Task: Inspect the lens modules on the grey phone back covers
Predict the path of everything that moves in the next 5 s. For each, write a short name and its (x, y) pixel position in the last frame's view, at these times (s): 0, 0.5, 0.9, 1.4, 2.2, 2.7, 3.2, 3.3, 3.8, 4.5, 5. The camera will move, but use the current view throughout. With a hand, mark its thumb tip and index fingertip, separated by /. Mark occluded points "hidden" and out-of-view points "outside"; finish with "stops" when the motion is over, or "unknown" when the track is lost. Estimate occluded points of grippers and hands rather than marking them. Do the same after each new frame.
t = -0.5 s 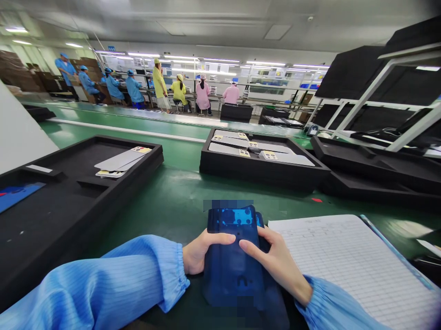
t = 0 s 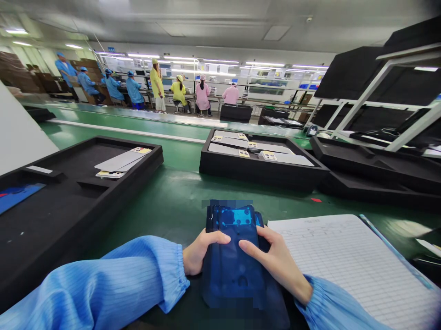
stack of grey phone back covers with blue film: (236, 255) (236, 255) (241, 259) (240, 255) (238, 252) (240, 254) (238, 253) (238, 254) (240, 256) (252, 244) (247, 245)
left hand: (230, 239)/(240, 235) (229, 239)/(239, 234) (238, 247)/(245, 233) (233, 233)/(242, 235) (224, 225)/(235, 235) (231, 230)/(238, 227) (231, 229)/(237, 225) (232, 230)/(237, 225) (234, 233)/(239, 226) (221, 232)/(236, 237) (223, 232)/(244, 235)
right hand: (241, 239)/(239, 237) (241, 240)/(241, 238) (245, 233)/(242, 227) (248, 228)/(245, 230) (260, 219)/(255, 203) (250, 230)/(247, 219) (248, 233)/(246, 220) (248, 233)/(245, 221) (249, 232)/(245, 224) (281, 213)/(281, 210) (270, 216)/(269, 197)

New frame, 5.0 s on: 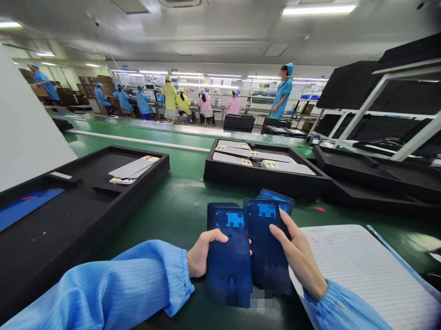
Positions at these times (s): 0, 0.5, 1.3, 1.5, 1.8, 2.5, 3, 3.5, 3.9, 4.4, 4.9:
stack of grey phone back covers with blue film: (249, 251) (247, 254) (245, 259) (243, 259) (250, 253) (250, 253) (245, 259) (244, 258) (254, 254) (248, 255) (245, 258)
left hand: (226, 238)/(247, 242) (228, 241)/(237, 240) (242, 248)/(245, 230) (237, 241)/(243, 234) (227, 240)/(236, 245) (228, 240)/(249, 248) (237, 246)/(241, 234) (238, 241)/(240, 231) (230, 237)/(243, 243) (234, 241)/(239, 234) (241, 243)/(241, 229)
right hand: (272, 223)/(271, 205) (267, 230)/(254, 222) (251, 240)/(251, 226) (251, 239)/(250, 231) (265, 229)/(266, 224) (268, 228)/(272, 205) (261, 233)/(253, 226) (252, 238)/(250, 232) (276, 224)/(276, 217) (271, 225)/(272, 204) (261, 231)/(255, 226)

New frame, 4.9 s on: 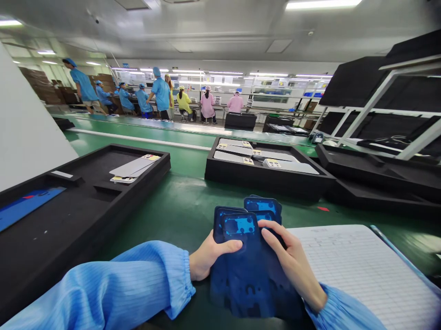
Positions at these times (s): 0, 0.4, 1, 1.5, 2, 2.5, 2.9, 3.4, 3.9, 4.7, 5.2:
stack of grey phone back covers with blue film: (248, 258) (248, 259) (255, 251) (250, 255) (247, 259) (256, 253) (253, 252) (247, 259) (250, 258) (253, 257) (255, 264)
left hand: (244, 243)/(243, 229) (241, 245)/(244, 231) (233, 236)/(243, 238) (243, 244)/(245, 231) (245, 246)/(246, 232) (231, 232)/(244, 240) (239, 235)/(246, 235) (244, 240)/(246, 235) (240, 234)/(245, 244) (239, 235)/(237, 244) (250, 251)/(247, 251)
right hand: (264, 231)/(257, 226) (253, 240)/(254, 234) (272, 226)/(274, 218) (270, 225)/(263, 210) (252, 242)/(253, 228) (275, 226)/(276, 218) (274, 224)/(283, 199) (252, 239)/(258, 214) (256, 234)/(261, 214) (266, 228)/(271, 203) (258, 234)/(264, 209)

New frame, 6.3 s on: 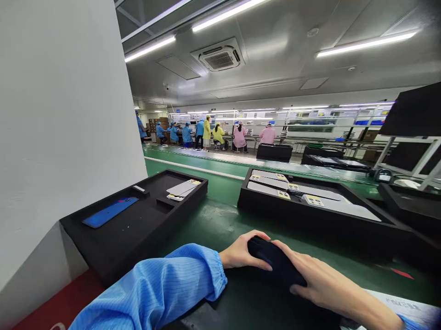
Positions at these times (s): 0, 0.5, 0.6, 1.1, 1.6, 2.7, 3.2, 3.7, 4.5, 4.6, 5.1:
stack of grey phone back covers with blue film: (277, 261) (289, 270) (286, 266) (286, 267) (290, 273) (291, 273) (286, 273) (284, 275) stops
left hand: (274, 275)/(271, 241) (278, 280)/(269, 249) (277, 277)/(266, 248) (273, 274)/(264, 250) (280, 271)/(273, 234) (276, 266)/(273, 232) (273, 265)/(269, 234) (270, 265)/(266, 235) stops
right hand: (300, 283)/(274, 243) (299, 276)/(297, 269) (297, 276)/(293, 268) (302, 284)/(292, 271) (295, 312)/(282, 257) (301, 303)/(282, 258) (296, 306)/(283, 260) (300, 309)/(283, 260) (297, 308)/(282, 261) (297, 309)/(281, 261) (298, 305)/(282, 262)

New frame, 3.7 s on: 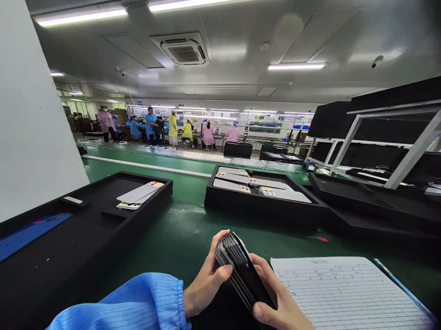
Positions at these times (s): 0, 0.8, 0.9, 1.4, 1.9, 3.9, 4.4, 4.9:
stack of grey phone back covers with blue film: (245, 271) (244, 271) (244, 271) (243, 271) (241, 275) hidden (222, 317) (256, 276)
left hand: (232, 266)/(229, 234) (234, 265)/(228, 233) (235, 266)/(228, 234) (234, 264)/(228, 234) (234, 267)/(227, 235) (256, 298)/(260, 311) (238, 273)/(234, 295) (241, 265)/(248, 303)

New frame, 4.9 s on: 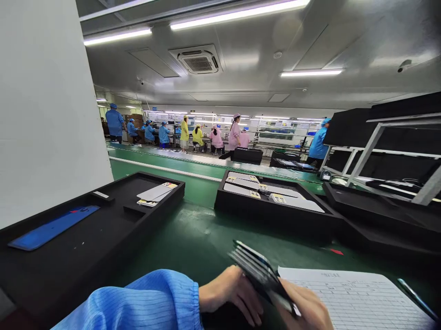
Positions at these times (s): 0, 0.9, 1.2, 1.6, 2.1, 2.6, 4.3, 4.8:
stack of grey phone back covers with blue film: (265, 278) (247, 252) (251, 243) (288, 181) (278, 181) (280, 184) stops
black foam tray of grey phone covers: (273, 197) (273, 197) (273, 197) (273, 197) (273, 197) (273, 197) (269, 195) (261, 191)
left hand: (251, 266)/(257, 304) (233, 243)/(231, 241) (238, 243)/(233, 233) (244, 219)/(238, 224) (245, 214)/(242, 221) (244, 213)/(241, 220) unknown
right hand: (271, 300)/(256, 276) (259, 271)/(262, 263) (280, 259)/(273, 254) (302, 189)/(299, 185) (290, 184)/(290, 180) (295, 186)/(296, 184) (317, 204)/(319, 203) (314, 200)/(313, 202)

